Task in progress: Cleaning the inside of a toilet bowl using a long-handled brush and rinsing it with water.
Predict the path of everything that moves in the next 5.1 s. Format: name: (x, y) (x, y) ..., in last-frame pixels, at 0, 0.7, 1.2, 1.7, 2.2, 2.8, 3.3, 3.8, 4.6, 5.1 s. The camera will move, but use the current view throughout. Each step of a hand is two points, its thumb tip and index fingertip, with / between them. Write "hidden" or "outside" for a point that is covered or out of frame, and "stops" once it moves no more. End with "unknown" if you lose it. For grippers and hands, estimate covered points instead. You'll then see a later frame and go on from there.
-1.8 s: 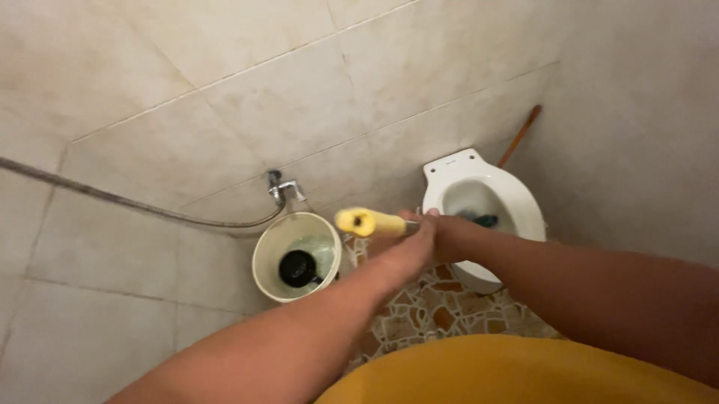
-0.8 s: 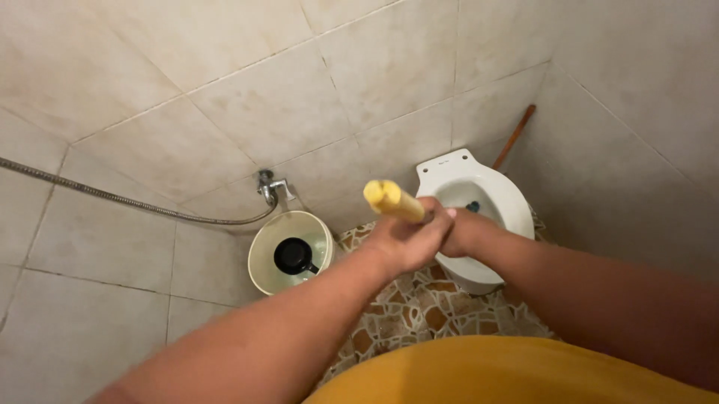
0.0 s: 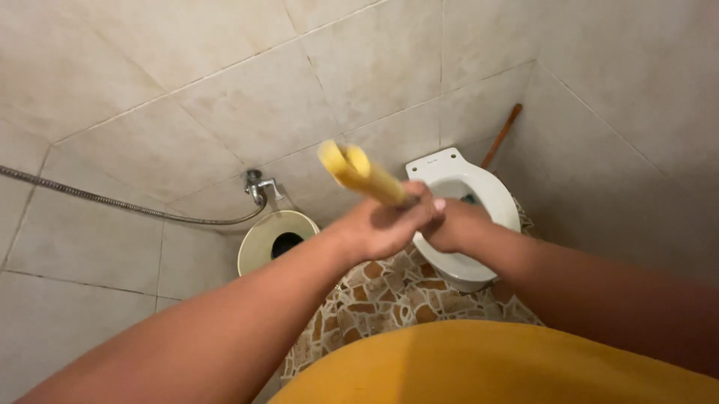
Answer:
long-handled brush with yellow grip: (404, 200) (428, 206) (411, 188) (405, 194) (410, 205) (422, 219) (401, 186) (380, 159) (382, 136) (392, 129)
left hand: (442, 209)/(431, 222) (469, 210)/(450, 221) (446, 194)/(427, 210) (426, 203)/(417, 206) (431, 208)/(421, 221) (455, 229)/(437, 235) (441, 172)/(439, 182) (407, 167)/(392, 182) (381, 126)/(374, 140) (391, 114)/(372, 139)
right hand: (420, 229)/(422, 220) (439, 221)/(441, 214) (415, 214)/(419, 210) (405, 217)/(410, 204) (409, 227)/(411, 210) (425, 247)/(433, 238) (403, 221)/(404, 198) (400, 205)/(402, 196) (381, 173)/(385, 167) (392, 178)/(398, 173)

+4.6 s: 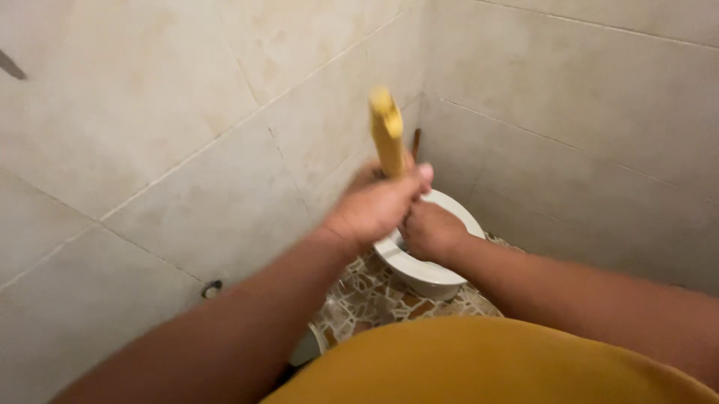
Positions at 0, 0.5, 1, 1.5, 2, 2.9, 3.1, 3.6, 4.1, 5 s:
long-handled brush with yellow grip: (398, 185) (407, 175) (416, 153) (400, 149) (352, 137) (381, 176) (380, 185) (378, 183) (366, 131) (387, 174)
left hand: (426, 172)/(416, 187) (444, 156)/(419, 186) (457, 141)/(430, 167) (447, 133)/(428, 164) (389, 106)/(388, 135) (397, 116)/(384, 151) (396, 127)/(385, 160) (389, 122)/(386, 161) (393, 75)/(392, 120) (400, 105)/(392, 155)
right hand: (394, 221)/(390, 215) (408, 221)/(406, 215) (408, 204)/(407, 197) (407, 209)/(411, 206) (375, 193)/(379, 190) (376, 191)/(378, 192) (375, 201)/(383, 204) (378, 202)/(380, 204) (386, 183)/(386, 184) (383, 200)/(381, 191)

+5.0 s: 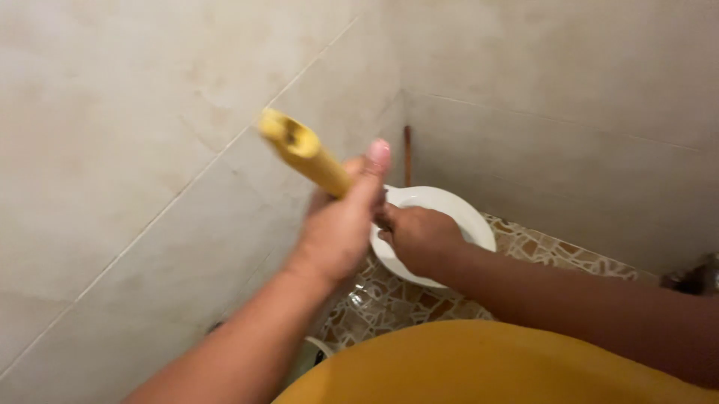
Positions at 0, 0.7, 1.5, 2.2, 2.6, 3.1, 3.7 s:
long-handled brush with yellow grip: (380, 215) (410, 193) (479, 107) (503, 108) (525, 112) (540, 186) (577, 173)
left hand: (377, 154)/(379, 203) (445, 100)/(422, 108) (415, 192)/(408, 197) (403, 195)/(401, 206) (404, 202)/(401, 211) (413, 209)/(409, 219) (429, 207)/(425, 216)
right hand: (382, 235)/(380, 224) (408, 193)/(412, 190) (468, 87)/(477, 90) (493, 62)/(510, 68) (535, 48)/(538, 73) (556, 147)/(548, 177) (636, 110)/(603, 149)

